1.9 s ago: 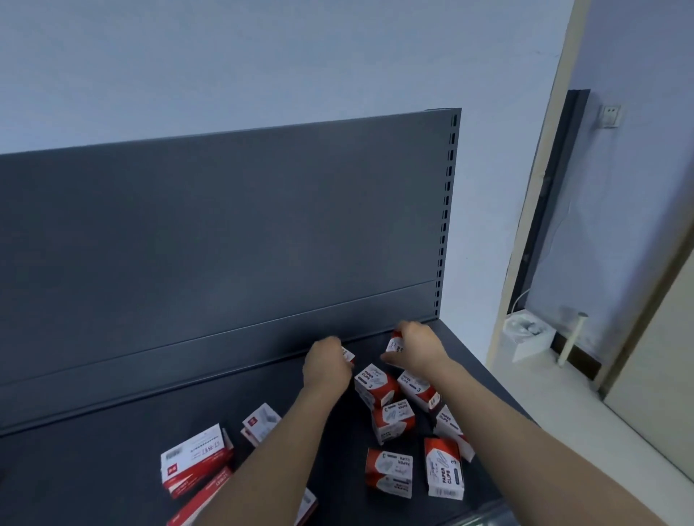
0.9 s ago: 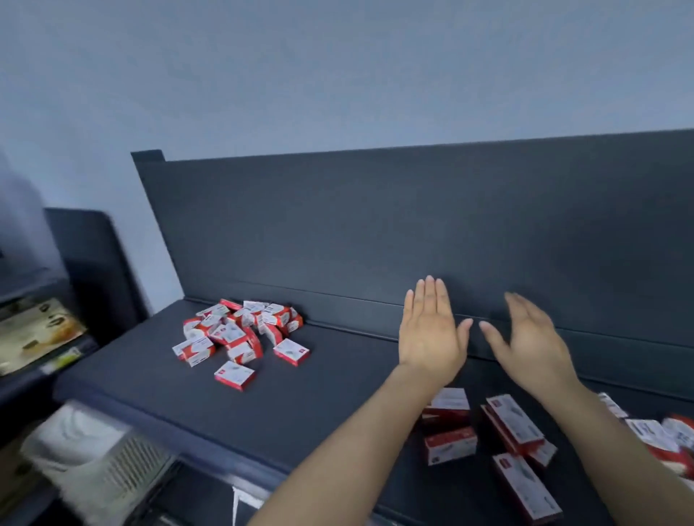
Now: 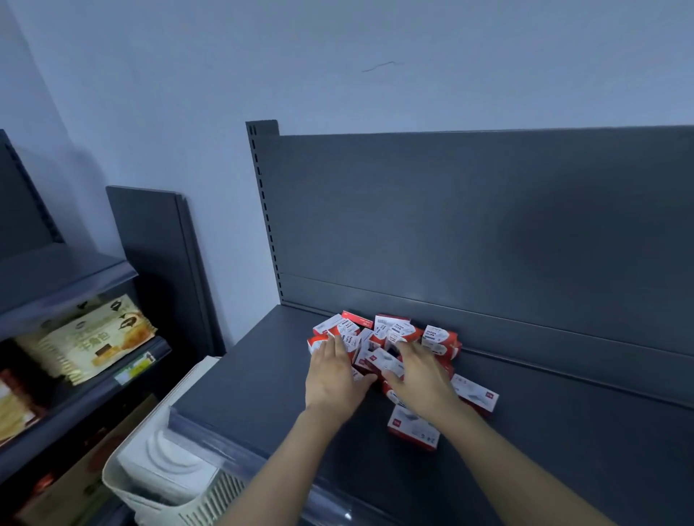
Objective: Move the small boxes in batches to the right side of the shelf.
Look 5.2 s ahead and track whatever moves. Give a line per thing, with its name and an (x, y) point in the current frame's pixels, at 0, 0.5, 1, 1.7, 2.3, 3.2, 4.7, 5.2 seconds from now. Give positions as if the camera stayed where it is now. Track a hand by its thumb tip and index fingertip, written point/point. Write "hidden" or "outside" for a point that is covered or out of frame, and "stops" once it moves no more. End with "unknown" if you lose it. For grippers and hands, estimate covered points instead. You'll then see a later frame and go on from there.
red and white paper clip box: (349, 386) (347, 385) (329, 386) (585, 342) outside outside stops
red and white paper clip box: (347, 338) (343, 343) (336, 340) (658, 324) outside hidden hidden hidden
flat red and white staple box: (413, 427) (413, 427) (413, 427) hidden hidden hidden (436, 436) (575, 437)
flat red and white staple box: (474, 393) (474, 393) (474, 393) (474, 393) (474, 393) (474, 393) (461, 391) (602, 405)
left hand: (374, 368)/(339, 330) (350, 390)/(341, 368) (331, 396)/(326, 377) (591, 356)/(585, 342) outside outside (440, 451)/(438, 420) (583, 453)/(566, 436)
right hand: (383, 364)/(394, 341) (328, 355)/(345, 334) (320, 355)/(336, 331) (607, 331)/(641, 308) outside outside (464, 400)/(470, 386) (611, 415)/(619, 405)

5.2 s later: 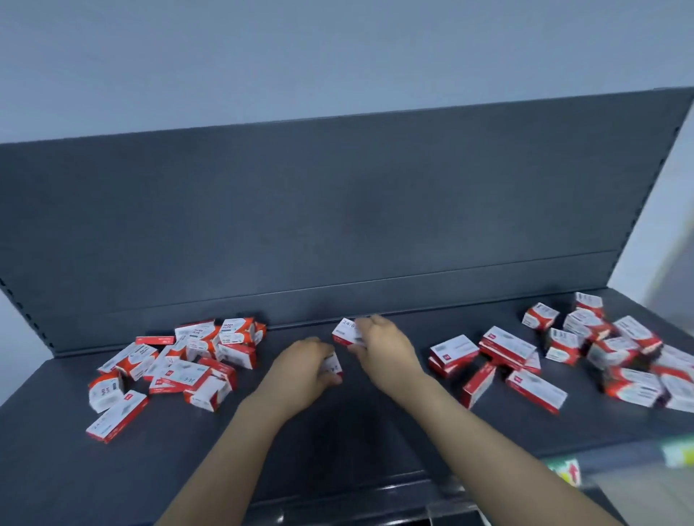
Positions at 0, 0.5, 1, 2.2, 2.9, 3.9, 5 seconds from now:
flat red and white staple box: (332, 363) (519, 374) (529, 421) hidden hidden (509, 414) (509, 414)
flat red and white staple box: (347, 332) (523, 342) (541, 386) hidden hidden (546, 389) (546, 389)
flat red and white staple box: (117, 415) (117, 415) (117, 415) (117, 415) hidden (306, 307) (460, 346)
flat red and white staple box: (184, 373) (184, 373) (184, 373) (184, 373) (170, 373) (327, 309) hidden
left hand: (341, 373)/(329, 366) (524, 379)/(508, 369) (532, 424)/(514, 403) (284, 359)/(255, 322) (151, 398)/(137, 393) (305, 311)/(295, 309) (484, 315)/(448, 284)
right hand: (352, 337)/(360, 327) (522, 355)/(530, 351) (540, 393)/(531, 368) (285, 351)/(294, 313) (167, 377)/(183, 346) (325, 315)/(335, 306) (497, 314)/(501, 290)

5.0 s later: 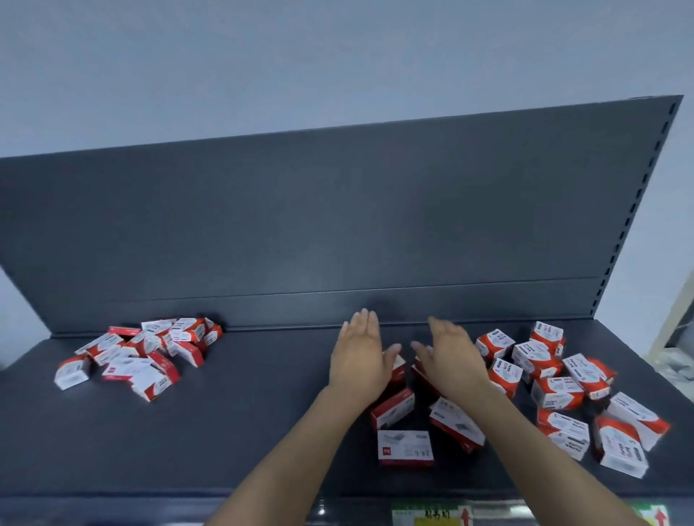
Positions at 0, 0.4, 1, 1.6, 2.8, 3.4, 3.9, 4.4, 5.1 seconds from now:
red and white paper clip box: (73, 372) (73, 372) (73, 372) hidden (218, 292) (470, 307) (507, 339) (493, 357) (493, 357)
red and white paper clip box: (105, 347) hidden hidden (106, 344) (252, 285) (499, 312) (529, 338) (545, 339) (545, 339)
left hand: (396, 337)/(370, 302) (313, 323)/(281, 289) (119, 332)/(92, 309) (86, 358)/(76, 352) (219, 293)/(210, 288) (479, 310)/(461, 281) (511, 351)/(498, 351) (460, 290)/(431, 256) (191, 322)/(170, 298)
right hand: (414, 337)/(430, 312) (334, 313)/(350, 286) (127, 330)/(149, 304) (82, 344)/(103, 333) (224, 287)/(247, 275) (492, 311)/(514, 303) (523, 342)/(541, 330) (471, 285)/(488, 259) (200, 327)/(213, 307)

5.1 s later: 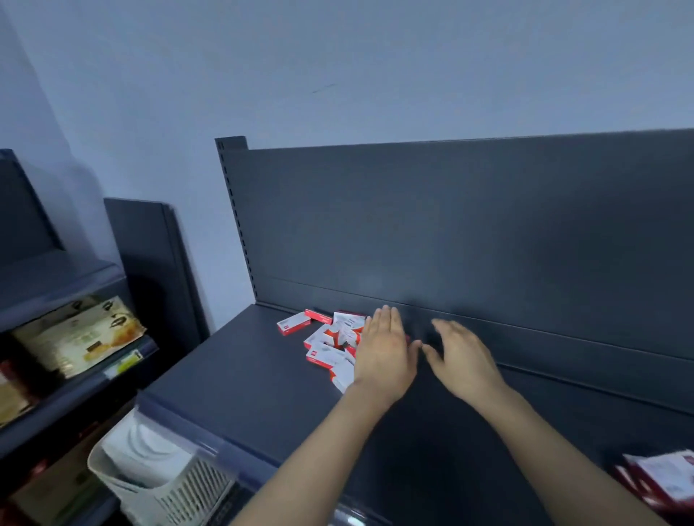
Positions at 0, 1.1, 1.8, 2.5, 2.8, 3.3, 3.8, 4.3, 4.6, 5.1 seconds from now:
flat red and white staple box: (324, 355) (340, 329) (667, 398) outside outside outside stops
flat red and white staple box: hidden (358, 342) outside outside outside outside stops
red and white paper clip box: (343, 376) (343, 376) (343, 376) (343, 376) (343, 376) (343, 376) (348, 374) (353, 372) (345, 373) (438, 331)
red and white paper clip box: (383, 332) (383, 332) (383, 332) (383, 332) (383, 332) (383, 332) (383, 332) (376, 329) (380, 328) (480, 321)
left hand: (416, 334)/(393, 302) (337, 336)/(334, 325) (671, 411)/(642, 395) outside outside (586, 386)/(543, 326) (384, 365)/(372, 340) (365, 384)/(350, 366) (353, 389)/(361, 360) (461, 353)/(440, 338)
right hand: (425, 342)/(433, 322) (370, 341)/(374, 341) outside outside outside (621, 374)/(637, 330) (403, 342)/(414, 324) (371, 332)/(384, 318) (372, 332)/(386, 322) (478, 320)/(493, 315)

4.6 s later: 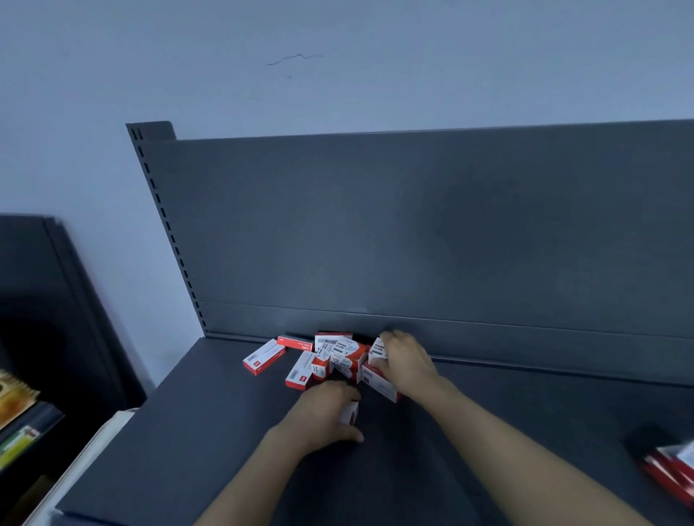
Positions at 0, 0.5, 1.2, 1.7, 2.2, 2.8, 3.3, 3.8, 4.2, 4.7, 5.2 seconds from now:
red and white paper clip box: (349, 412) (464, 352) outside hidden hidden outside stops
red and white paper clip box: (378, 349) (501, 331) outside outside outside hidden hidden hidden hidden hidden outside
flat red and white staple box: (300, 370) (300, 370) (300, 370) (300, 370) (300, 370) (300, 370) (300, 370) (306, 364) (307, 363) (306, 353) (572, 373)
flat red and white staple box: (380, 382) (380, 382) (380, 382) (380, 382) (380, 382) (380, 382) (375, 378) (371, 374) (366, 373) (392, 386) outside
left hand: (365, 432)/(363, 392) (493, 373)/(464, 358) outside outside outside outside (437, 364)/(402, 327) (315, 370)/(299, 369) (303, 374)/(299, 364) (308, 352)/(297, 367) (572, 386)/(571, 383)
right hand: (372, 356)/(383, 340) (501, 331)/(513, 323) outside outside outside outside (457, 360)/(456, 329) (372, 367)/(371, 358) (373, 367)/(372, 359) (399, 380)/(398, 370) (664, 412)/outside

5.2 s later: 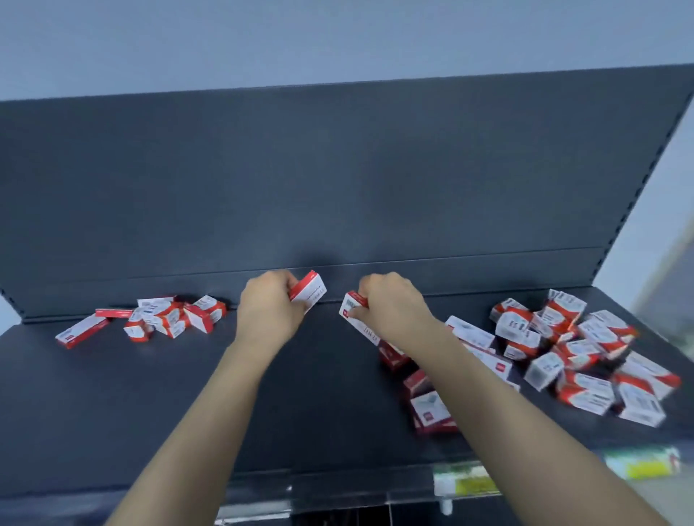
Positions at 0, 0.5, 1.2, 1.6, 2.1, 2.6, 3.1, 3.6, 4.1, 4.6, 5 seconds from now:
flat red and white staple box: (308, 291) (379, 353) (387, 385) stops
flat red and white staple box: (359, 316) (462, 355) (464, 350) (464, 350) (464, 350) (464, 350) (464, 350) (464, 350) hidden hidden hidden
red and white paper clip box: (138, 326) (138, 326) (138, 326) (138, 326) (140, 320) (142, 314) (122, 297) (291, 247) (526, 271) (530, 283) (536, 296)
red and white paper clip box: (161, 310) (161, 310) (161, 310) (161, 310) (161, 310) (157, 308) (172, 285) (324, 252) (581, 281) (580, 282) (564, 289)
left hand: (300, 299)/(298, 297) (374, 356)/(365, 360) (380, 326)/(356, 333) (315, 294)/(276, 262) (149, 310)/(121, 286) (148, 321)/(143, 314) (117, 300)/(117, 299) (290, 250)/(292, 241) (521, 272)/(517, 265) (523, 289)/(521, 286) (542, 280)/(515, 271)
right hand: (350, 305)/(368, 303) (441, 340)/(454, 335) (421, 313)/(432, 300) (338, 290)/(351, 253) (179, 309)/(193, 290) (149, 311)/(163, 300) (161, 287)/(176, 272) (314, 254)/(330, 240) (572, 283)/(585, 271) (570, 288)/(582, 279) (568, 268)/(573, 268)

